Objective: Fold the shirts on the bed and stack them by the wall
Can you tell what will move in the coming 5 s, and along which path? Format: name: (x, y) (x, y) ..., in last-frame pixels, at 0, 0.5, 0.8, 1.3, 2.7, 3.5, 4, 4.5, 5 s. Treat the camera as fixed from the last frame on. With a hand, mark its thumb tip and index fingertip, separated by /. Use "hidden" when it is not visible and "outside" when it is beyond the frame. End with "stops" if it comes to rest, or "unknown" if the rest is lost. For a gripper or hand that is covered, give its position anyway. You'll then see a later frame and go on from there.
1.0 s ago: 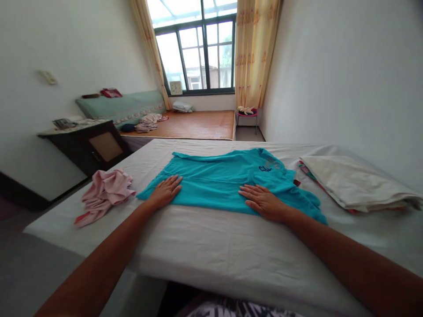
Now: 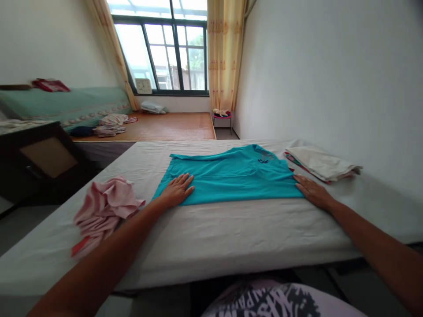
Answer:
left hand: (193, 189)/(192, 178) (184, 186)/(184, 177) (182, 186)/(183, 177) (181, 186)/(181, 176) (180, 149)/(179, 147) (184, 153)/(183, 152) (179, 149)/(180, 147) (178, 179)/(180, 177) (176, 177)/(179, 175)
right hand: (296, 185)/(291, 176) (288, 178)/(284, 170) (262, 192)/(252, 182) (283, 179)/(278, 172) (263, 141)/(262, 138) unknown

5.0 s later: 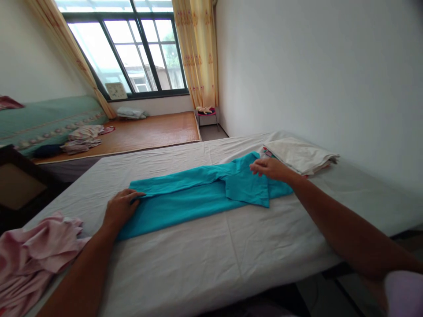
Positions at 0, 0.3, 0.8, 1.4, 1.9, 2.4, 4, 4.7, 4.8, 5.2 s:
turquoise T-shirt: (202, 192) (202, 191) (204, 190) (206, 191) (212, 188) (211, 191) (209, 191) (231, 187) stops
left hand: (138, 199)/(144, 194) (138, 200)/(145, 196) (136, 200)/(141, 191) (131, 202)/(144, 192) (201, 186)/(206, 183) (190, 183)/(182, 176) unknown
right hand: (252, 170)/(250, 173) (250, 156)/(253, 153) (259, 153)/(259, 153) (238, 182)/(237, 186) (234, 170)/(232, 165) (235, 173)/(233, 166) (236, 174)/(233, 169) (238, 174)/(234, 169) (236, 172)/(232, 166) (209, 230)/(198, 209)

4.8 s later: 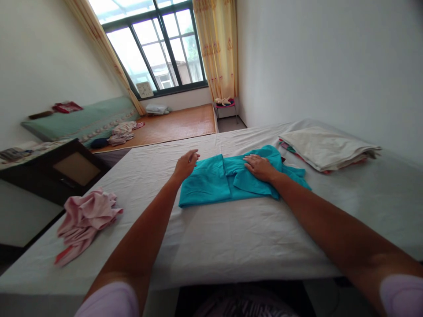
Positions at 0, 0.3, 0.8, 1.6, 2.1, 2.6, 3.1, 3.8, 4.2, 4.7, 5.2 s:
turquoise T-shirt: (237, 178) (237, 176) (236, 177) (199, 180) (230, 178) (235, 177) (232, 177) (232, 176) (230, 176) (233, 176) (235, 177)
left hand: (200, 158)/(201, 152) (204, 172)/(207, 166) (189, 172)/(186, 165) (161, 166)/(160, 160) (241, 155)/(240, 146) (223, 155)/(226, 149) (208, 162)/(207, 157) (228, 196)/(234, 182) stops
right hand: (243, 165)/(240, 159) (209, 217)/(201, 197) (212, 207)/(205, 197) (274, 134)/(264, 144) (268, 141)/(262, 149) (246, 149)/(238, 146) (247, 161)/(246, 156) (202, 160)/(209, 159) (206, 149)/(209, 152) (214, 172)/(209, 167) (231, 154)/(232, 150)

